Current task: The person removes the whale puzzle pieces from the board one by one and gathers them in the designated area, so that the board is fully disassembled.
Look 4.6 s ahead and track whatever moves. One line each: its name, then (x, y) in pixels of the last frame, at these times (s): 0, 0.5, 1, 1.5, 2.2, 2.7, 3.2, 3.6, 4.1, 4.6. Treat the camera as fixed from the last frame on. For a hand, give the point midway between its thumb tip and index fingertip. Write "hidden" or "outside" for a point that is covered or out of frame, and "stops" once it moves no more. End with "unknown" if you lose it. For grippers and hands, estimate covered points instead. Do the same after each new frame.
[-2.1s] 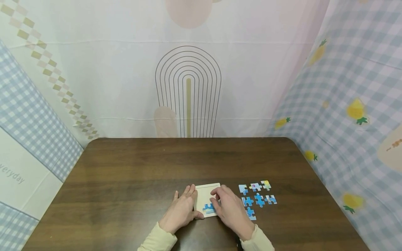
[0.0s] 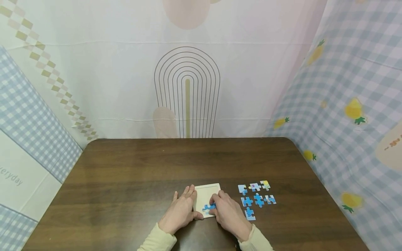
blue whale puzzle edge piece: (208, 209) (208, 208) (208, 208) (208, 208) (209, 208) (209, 209) (220, 207) (250, 204) (261, 213) (261, 214)
right hand: (212, 208) (212, 208) (211, 207) (211, 207) (211, 208) (211, 208) (226, 207) (253, 203) (265, 211) (265, 212)

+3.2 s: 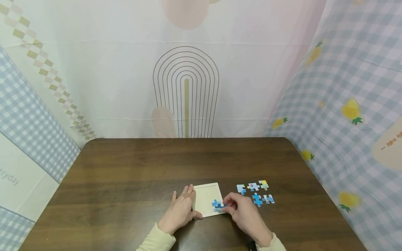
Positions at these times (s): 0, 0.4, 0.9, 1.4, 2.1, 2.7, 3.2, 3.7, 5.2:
blue whale puzzle edge piece: (219, 206) (249, 204) (260, 213) stops
right hand: (225, 207) (251, 202) (264, 211) (264, 211) (264, 212) (264, 210) (244, 200) (221, 205) (218, 205)

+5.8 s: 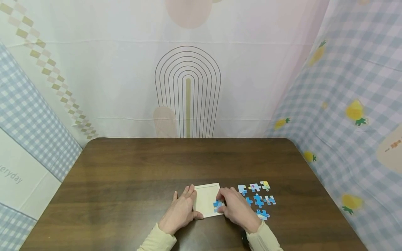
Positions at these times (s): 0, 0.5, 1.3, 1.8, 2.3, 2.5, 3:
blue whale puzzle corner piece: (218, 206) (219, 206) (242, 200) (279, 209) (277, 213) (277, 212) hidden
right hand: (219, 205) (220, 203) (243, 197) (278, 204) (281, 207) (283, 208) unknown

